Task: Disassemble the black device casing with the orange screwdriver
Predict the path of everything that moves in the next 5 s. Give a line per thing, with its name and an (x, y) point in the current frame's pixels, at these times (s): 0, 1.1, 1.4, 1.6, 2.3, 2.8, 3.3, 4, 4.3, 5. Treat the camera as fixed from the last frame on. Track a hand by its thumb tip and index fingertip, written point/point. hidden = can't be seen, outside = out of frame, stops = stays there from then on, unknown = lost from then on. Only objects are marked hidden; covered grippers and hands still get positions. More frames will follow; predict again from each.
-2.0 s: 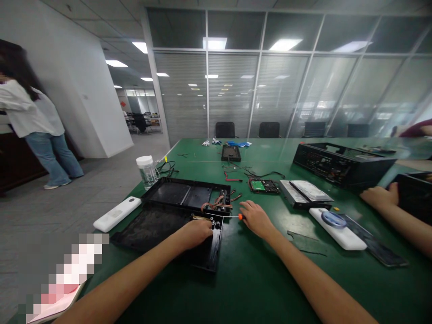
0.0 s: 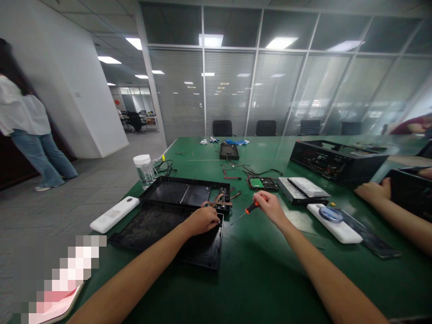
orange-handled screwdriver: (248, 210) (221, 207) (223, 207) (223, 207) (232, 207) (266, 208) outside hidden hidden (242, 217)
black casing panel with small gold board: (171, 232) (170, 235) (171, 234) (171, 234) (171, 234) (170, 233) (188, 245) (199, 188) (198, 190) (197, 196)
black casing panel with ribbon cables: (187, 193) (187, 193) (187, 193) (187, 193) (187, 193) (187, 193) (187, 195) (193, 214) (181, 239) (176, 233)
left hand: (218, 224)/(219, 225) (218, 225)/(217, 225) (218, 225)/(218, 225) (218, 225)/(218, 225) (219, 224)/(218, 226) (220, 227)/(216, 231) (195, 211)/(196, 207) (191, 241)/(192, 239) (174, 275)/(178, 283) (197, 224)/(200, 218)
right hand: (255, 195)/(254, 201) (216, 196)/(228, 199) (219, 193)/(229, 196) (219, 197)/(227, 199) (240, 194)/(240, 201) (250, 205)/(248, 213) (231, 306)/(227, 288) (220, 220)/(219, 217) unknown

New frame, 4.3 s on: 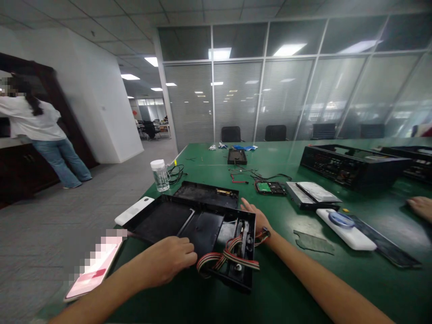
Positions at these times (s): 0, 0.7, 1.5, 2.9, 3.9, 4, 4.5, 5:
orange-handled screwdriver: hidden (248, 217) (251, 214) (248, 201) (245, 218) (244, 218) (225, 208) (231, 209)
black casing panel with ribbon cables: (192, 231) (187, 229) (187, 227) stops
left hand: (185, 261)/(189, 268) (206, 222)/(208, 217) (216, 218)/(222, 217) (226, 227)/(227, 230) stops

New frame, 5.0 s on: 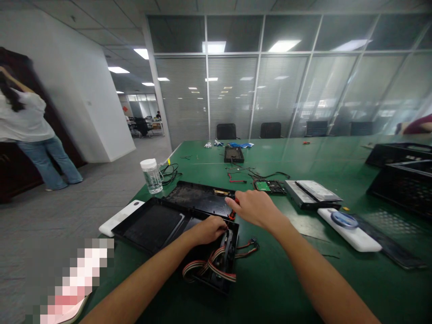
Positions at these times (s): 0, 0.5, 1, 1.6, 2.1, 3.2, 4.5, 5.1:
orange-handled screwdriver: (232, 214) (231, 215) (234, 219) (272, 237) outside (243, 236) (264, 223) (264, 224)
black casing panel with small gold board: (202, 198) (202, 198) (202, 198) (202, 198) (203, 200) (183, 241) stops
black casing panel with ribbon cables: (180, 234) (179, 235) (179, 235) (180, 235) (194, 251) (193, 199) stops
left hand: (224, 232)/(228, 233) (224, 233)/(227, 233) (224, 233)/(227, 234) (193, 231)/(196, 228) (205, 213)/(209, 209) (183, 269)/(186, 272) (225, 241)/(228, 240) (225, 237)/(225, 239)
right hand: (229, 200)/(238, 203) (228, 200)/(238, 203) (237, 207)/(238, 211) (248, 239)/(250, 244) (245, 316)/(236, 295) (248, 229)/(235, 216) (257, 224)/(250, 219) (257, 224)/(251, 222)

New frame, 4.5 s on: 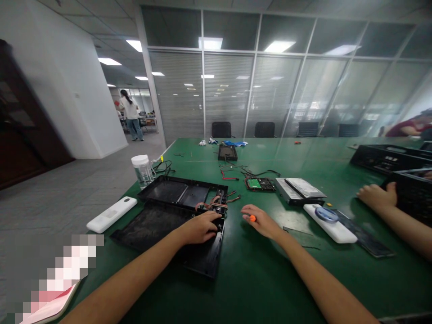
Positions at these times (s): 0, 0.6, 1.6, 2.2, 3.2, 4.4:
orange-handled screwdriver: (252, 218) (252, 218) (252, 219) (249, 210) (239, 217) (220, 207)
left hand: (214, 235)/(217, 235) (215, 231)/(214, 234) (218, 228)/(219, 229) (221, 229)/(221, 234) (218, 229)/(220, 222) (216, 229)/(219, 223)
right hand: (245, 218)/(240, 214) (245, 219)/(240, 217) (245, 219)/(240, 219) (246, 216)/(247, 214) (250, 209)/(248, 212) (216, 203)/(220, 201)

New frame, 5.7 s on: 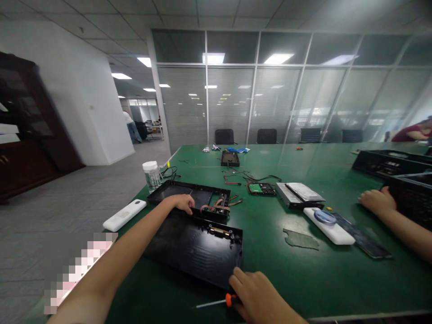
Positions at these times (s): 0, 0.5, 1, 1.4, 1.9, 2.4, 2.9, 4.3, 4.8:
orange-handled screwdriver: (228, 301) (231, 243) (244, 220) (253, 207) (244, 212) (246, 211) (241, 212) (238, 212) (237, 213)
black casing panel with small gold board: (192, 248) (191, 225) (202, 194) stops
black casing panel with ribbon cables: (190, 199) (194, 190) (186, 227) (181, 226) (181, 226) (180, 223) stops
left hand: (191, 213)/(194, 209) (200, 210)/(202, 206) (185, 256)/(185, 254) (179, 257)/(180, 252) (194, 212)/(195, 214) (195, 210)/(196, 211) (222, 218)/(225, 217) (220, 221)/(222, 221) (219, 221)/(223, 221)
right hand: (236, 300)/(233, 291) (232, 247)/(233, 244) (245, 216)/(243, 210) (250, 209)/(252, 212) (240, 214)/(243, 219) (241, 213)/(242, 218) (236, 215)/(234, 217) (245, 208)/(245, 211) (243, 207)/(243, 210)

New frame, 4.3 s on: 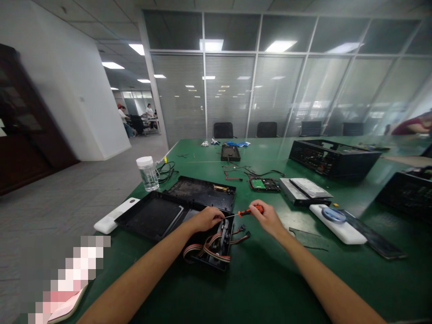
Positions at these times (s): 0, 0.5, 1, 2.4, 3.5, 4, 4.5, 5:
orange-handled screwdriver: (242, 212) (242, 213) (227, 203) (229, 207) (228, 307) (250, 306) (248, 249) (247, 215)
black casing panel with small gold board: (202, 193) (202, 193) (202, 193) (202, 193) (202, 195) (203, 195) (186, 218) (178, 235)
black casing panel with ribbon cables: (178, 224) (178, 224) (178, 223) (177, 223) (187, 238) (201, 250) (200, 188) (192, 194)
left hand: (222, 221)/(225, 221) (222, 221)/(226, 222) (221, 221)/(225, 222) (220, 221)/(225, 222) (208, 205)/(211, 202) (211, 210)/(212, 206) (194, 253)/(194, 246) (180, 275)/(183, 266)
right hand: (251, 207)/(250, 210) (249, 206)/(249, 210) (225, 191)/(231, 195) (229, 196)/(235, 200) (243, 310)/(226, 281) (265, 313)/(249, 291) (230, 223)/(227, 222) (251, 218)/(244, 212)

